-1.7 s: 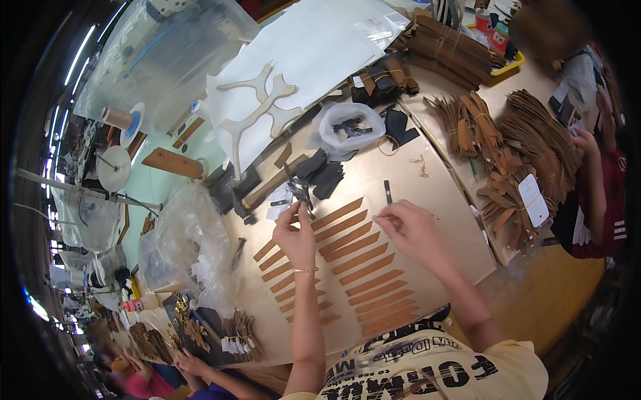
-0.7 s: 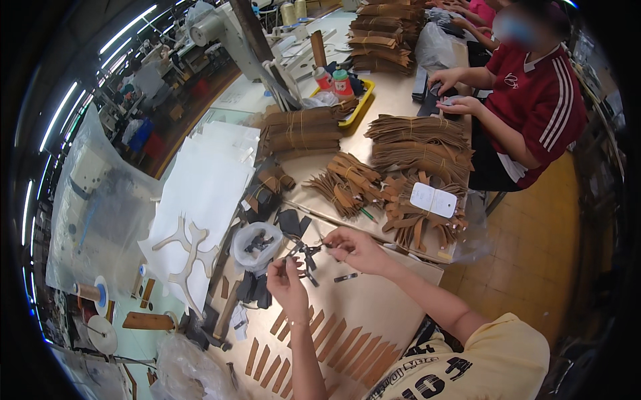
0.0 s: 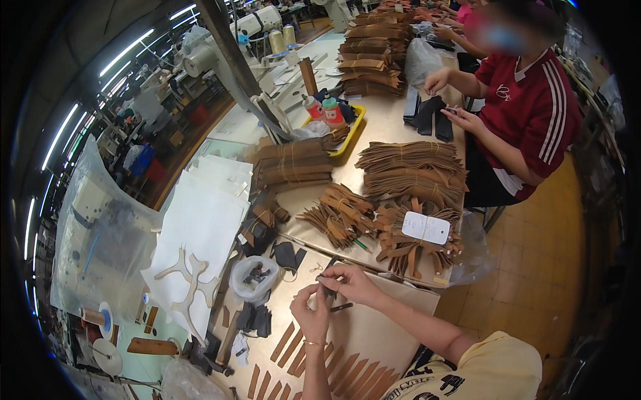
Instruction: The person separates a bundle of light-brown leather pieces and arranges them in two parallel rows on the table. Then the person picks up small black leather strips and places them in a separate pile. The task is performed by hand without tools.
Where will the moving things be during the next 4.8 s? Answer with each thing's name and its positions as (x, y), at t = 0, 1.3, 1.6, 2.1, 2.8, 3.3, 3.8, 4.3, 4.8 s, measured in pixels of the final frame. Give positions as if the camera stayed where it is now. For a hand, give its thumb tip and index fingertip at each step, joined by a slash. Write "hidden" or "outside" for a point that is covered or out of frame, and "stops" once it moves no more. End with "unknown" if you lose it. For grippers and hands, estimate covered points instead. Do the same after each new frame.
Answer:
small black leather strip: hidden (311, 320) (336, 322) (330, 332) (323, 321) (327, 321) (282, 330) (344, 313) (347, 311)
left hand: (321, 288)/(316, 282) (313, 332)/(307, 327) (322, 335)/(320, 330) (320, 341)/(318, 337) (323, 340)/(319, 334) (322, 336)/(321, 333) (278, 344)/(279, 340) (342, 327)/(339, 321) (342, 326)/(340, 318)
right hand: (323, 281)/(319, 278) (369, 111)/(376, 88) (350, 299)/(333, 279) (334, 324)/(329, 315) (335, 334)/(332, 329) (335, 333)/(335, 329) (362, 312)/(358, 311) (351, 321)/(350, 318) (355, 320)/(351, 315)

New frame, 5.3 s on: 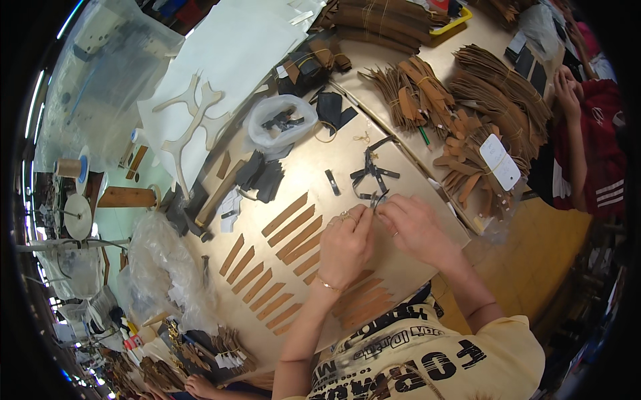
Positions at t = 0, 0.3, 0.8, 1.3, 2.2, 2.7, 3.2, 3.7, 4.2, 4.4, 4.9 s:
small black leather strip: (376, 202) (377, 201) (370, 201) (368, 207) (375, 218) (371, 224) (379, 229) (379, 217) (380, 216) (381, 216) (381, 223)
left hand: (366, 228)/(367, 210) (366, 225)/(367, 206) (361, 226)/(363, 207) (363, 217)/(363, 204) (341, 193)/(337, 185) (357, 229)/(356, 220) (371, 237)/(370, 226) (373, 235)/(377, 221) (378, 237)/(381, 217) (378, 239)/(380, 218) (375, 232)/(376, 221)
right hand: (384, 219)/(383, 214) (380, 218)/(383, 213) (379, 217)/(381, 212) (379, 215)/(383, 212) (394, 212)/(408, 202) (379, 234)/(385, 229) (386, 233)/(390, 229) stops

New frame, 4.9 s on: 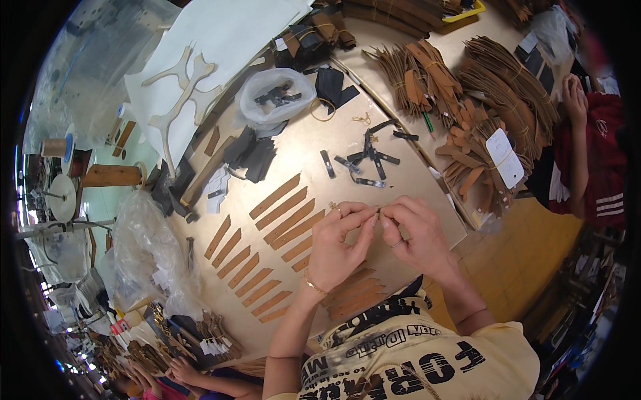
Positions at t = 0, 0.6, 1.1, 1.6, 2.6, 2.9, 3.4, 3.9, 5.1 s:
small black leather strip: (327, 164) (327, 164) (327, 164) (327, 164) (327, 164) (330, 174) (383, 211) (396, 209) (396, 209)
small black leather strip: (379, 211) (379, 203) (371, 204) (376, 199) (403, 188) (403, 188) hidden hidden hidden
left hand: (371, 220)/(373, 209) (372, 226)/(376, 209) (356, 214)/(359, 203) (369, 222)/(372, 206) (340, 183)/(335, 175) (331, 178)/(330, 172) (359, 209)/(357, 199) (349, 152)/(344, 149) (353, 157)/(352, 157)
right hand: (384, 221)/(384, 215) (384, 223)/(384, 216) (390, 221)/(394, 217) (381, 221)/(382, 212) (405, 204)/(416, 200) (398, 204)/(405, 198) (388, 203)/(385, 190) (397, 181)/(402, 167) (366, 174)/(377, 145)

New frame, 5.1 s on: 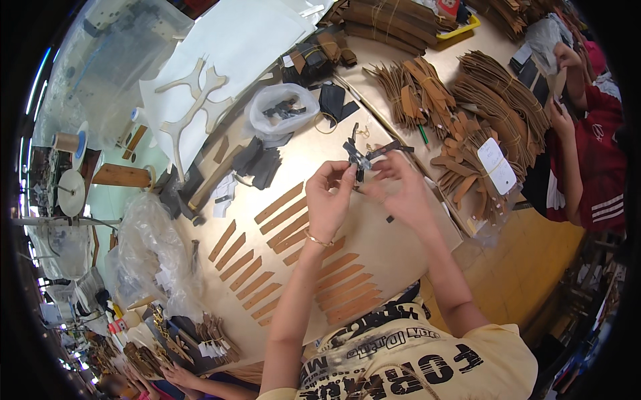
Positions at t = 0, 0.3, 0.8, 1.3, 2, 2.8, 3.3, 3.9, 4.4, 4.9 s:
bunch of small black leather strips: (358, 160) (333, 149) (323, 146) (313, 145) (353, 175) hidden hidden hidden hidden hidden
small black leather strip: hidden hidden hidden hidden hidden (373, 177) (379, 193) (375, 194) (375, 188) (377, 196)
left hand: (352, 167)/(351, 167) (317, 154)/(319, 155) (316, 159)/(318, 154) (307, 158)/(308, 153) (345, 191)/(348, 181) (335, 180)/(323, 154) (358, 200)/(361, 189) (359, 203)/(361, 197) (365, 212)/(366, 199) (367, 215)/(370, 204)
right hand: (364, 182)/(375, 156) (359, 156)/(360, 154) (335, 159)/(341, 142) (354, 173)/(359, 168) (361, 193)/(365, 170) (386, 176)/(380, 170) (397, 192)/(389, 186) (392, 188)/(393, 179) (380, 216)/(381, 204) (383, 217)/(383, 209)

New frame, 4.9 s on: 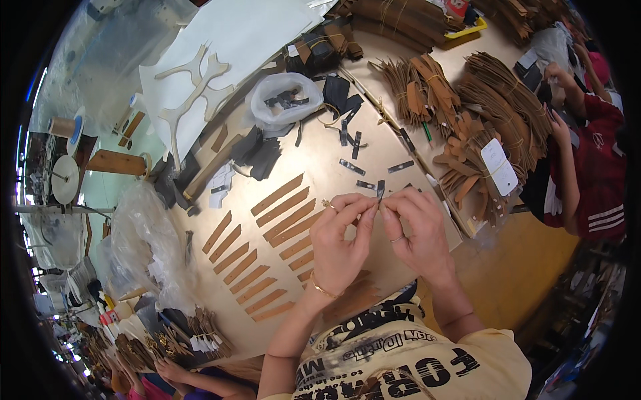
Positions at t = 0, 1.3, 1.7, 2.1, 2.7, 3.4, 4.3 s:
small black leather strip: (381, 191) (390, 198) (355, 198) (374, 216) stops
few small black leather strips: (350, 138) (350, 138) (350, 138) (350, 138) (341, 134) (321, 158) (346, 162)
left hand: (369, 210)/(372, 198) (380, 219)/(380, 210) (347, 210)/(347, 204) (375, 224)/(368, 219) (343, 210)/(328, 216) (336, 152)/(331, 148) (349, 162)/(348, 159)
right hand: (386, 213)/(386, 205) (397, 220)/(396, 213) (413, 216)/(413, 212) (403, 198)/(415, 196) (340, 142)/(351, 135) (349, 162)/(356, 155) (374, 168)/(383, 159)

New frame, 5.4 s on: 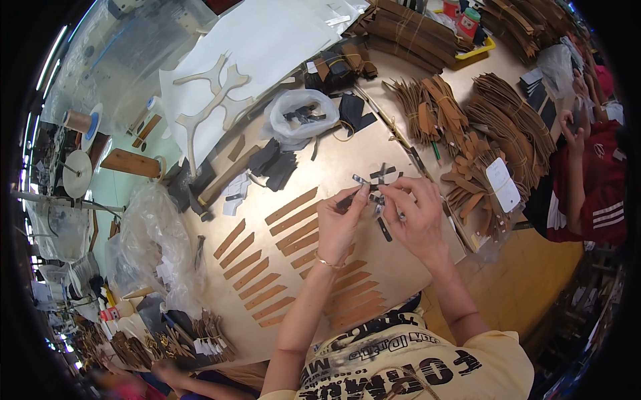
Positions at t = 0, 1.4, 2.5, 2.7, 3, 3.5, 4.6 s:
few small black leather strips: (359, 190) (417, 212) (416, 210) (416, 210) (416, 210) (416, 210) hidden
small black leather strip: hidden hidden (351, 237) (350, 243) (354, 220) (378, 214) hidden
left hand: (366, 188)/(369, 188) (362, 187)/(346, 158) (336, 251)/(337, 247) (333, 250)/(337, 247) (338, 237)/(338, 235) (361, 242)/(366, 226) (344, 182)/(337, 167)
right hand: (386, 200)/(385, 188) (423, 196)/(429, 193) (361, 247)/(372, 191) (366, 243)/(357, 223) (380, 240)/(381, 228) (377, 239)/(377, 231) (402, 219)/(400, 214)

